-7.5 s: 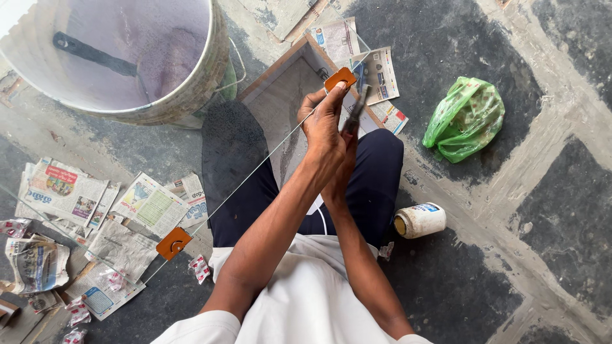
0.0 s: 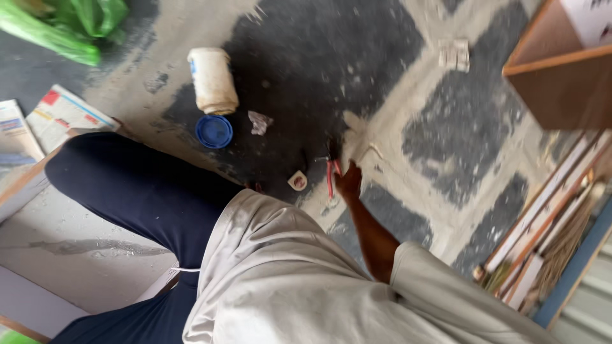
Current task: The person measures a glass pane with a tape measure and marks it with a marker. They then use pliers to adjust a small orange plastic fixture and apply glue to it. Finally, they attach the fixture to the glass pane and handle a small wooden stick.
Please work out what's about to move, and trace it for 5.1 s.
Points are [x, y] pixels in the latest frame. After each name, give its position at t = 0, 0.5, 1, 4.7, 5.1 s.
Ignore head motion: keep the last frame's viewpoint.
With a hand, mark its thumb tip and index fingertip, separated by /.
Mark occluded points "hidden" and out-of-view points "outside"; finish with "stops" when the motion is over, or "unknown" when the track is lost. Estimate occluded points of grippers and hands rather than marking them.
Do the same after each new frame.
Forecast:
red-handled pliers: [333, 167] [323, 184] hidden hidden hidden
right hand: [339, 156]/[335, 168] [296, 104]/[297, 131] [61, 244]/[53, 237] unknown

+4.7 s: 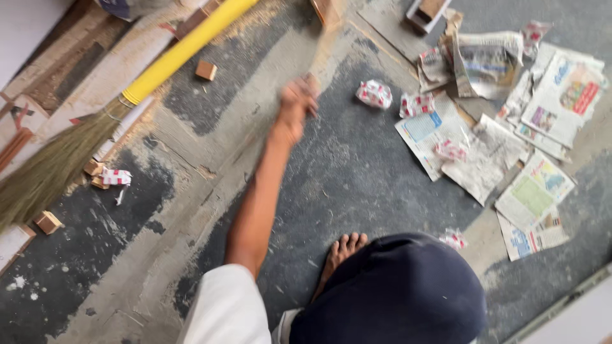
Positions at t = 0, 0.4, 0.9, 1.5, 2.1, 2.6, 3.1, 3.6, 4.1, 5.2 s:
long thin wooden strip: [323, 48] [528, 193] [566, 220] outside outside outside outside [602, 234] [571, 226] outside
left hand: [325, 79]/[325, 82] [402, 215]/[410, 207] [396, 208]/[408, 203] [577, 152]/[584, 144] outside outside outside outside outside [567, 246]/[556, 241]

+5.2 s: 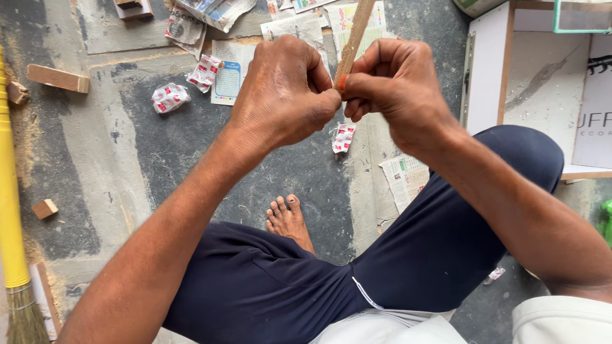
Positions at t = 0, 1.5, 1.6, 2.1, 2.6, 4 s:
long thin wooden strip: [357, 33] [361, 30] [347, 34] [317, 45] [231, 16] hidden
small wooden splinter: hidden hidden hidden hidden [348, 98] outside
left hand: [327, 94]/[323, 95] [239, 61]/[234, 43] [277, 44]/[257, 22] [320, 47]/[309, 51] [244, 16]/outside outside
right hand: [343, 79]/[352, 77] [358, 56]/[347, 52] [343, 66]/[331, 61] [325, 84]/[321, 92] [344, 73]/[338, 71] outside

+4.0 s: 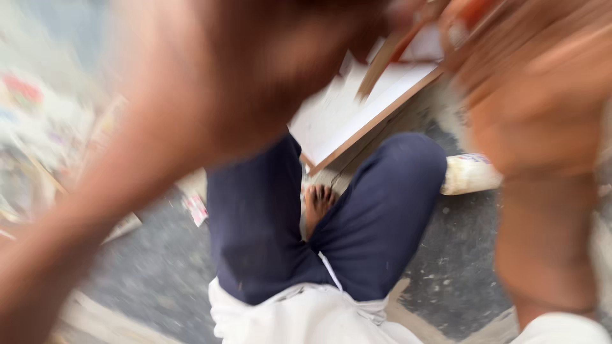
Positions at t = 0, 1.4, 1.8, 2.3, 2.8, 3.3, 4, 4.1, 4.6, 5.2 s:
small wooden splinter: [377, 69] [436, 158] [425, 162] [416, 147] [380, 144] [355, 128] [389, 137] [390, 137] [379, 134] [380, 140]
short wooden stick piece: hidden [410, 130] [432, 113] [420, 113] [370, 114] [332, 81] [351, 107] [362, 122] [355, 106] [374, 119]
left hand: [414, 17]/[398, 19] [406, 134]/[410, 105] [428, 151]/[430, 144] [422, 156]/[420, 145] [376, 145]/[383, 134] [340, 109]/[349, 114] [377, 137]/[373, 130] [376, 140]/[379, 129] [364, 138]/[368, 123] [376, 147]/[373, 137]
right hand: [458, 56]/[457, 26] [429, 175]/[421, 169] [419, 186]/[416, 176] [428, 163]/[425, 156] [386, 148]/[388, 146] [365, 143]/[356, 132] [403, 140]/[400, 127] [400, 136]/[390, 129] [385, 134]/[394, 127] [388, 140]/[396, 134]

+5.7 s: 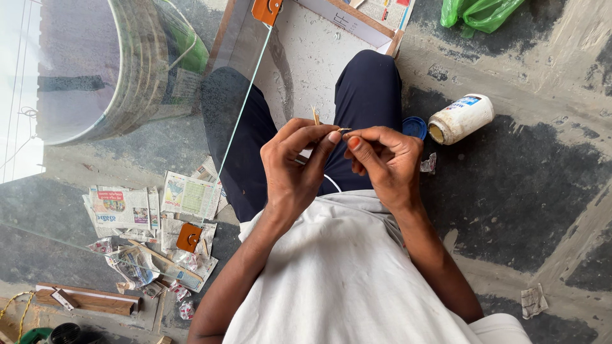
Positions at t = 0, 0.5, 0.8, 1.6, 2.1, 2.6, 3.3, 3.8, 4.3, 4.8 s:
small wooden splinter: [344, 131] [358, 141] [356, 138] [365, 145] [363, 143] [357, 144] [344, 136] [286, 46] [287, 43] [289, 42]
short wooden stick piece: [317, 117] [345, 118] [338, 121] [356, 131] [335, 123] [341, 125] [323, 118] [149, 53] [163, 57] [168, 58]
left hand: [337, 135]/[337, 127] [352, 139]/[349, 139] [351, 138]/[345, 145] [360, 145]/[357, 152] [354, 144]/[344, 141] [356, 142]/[350, 144] [339, 136]/[336, 136] [178, 60]/[180, 66] [192, 69]/[190, 70] [193, 71]/[192, 72]
right hand: [350, 138]/[346, 135] [384, 130]/[371, 130] [401, 155]/[412, 140] [370, 155]/[375, 153] [368, 142]/[373, 130] [360, 140]/[366, 138] [349, 139]/[355, 132] [286, 54]/[290, 53] [291, 52]/[292, 53] [293, 49]/[286, 52]

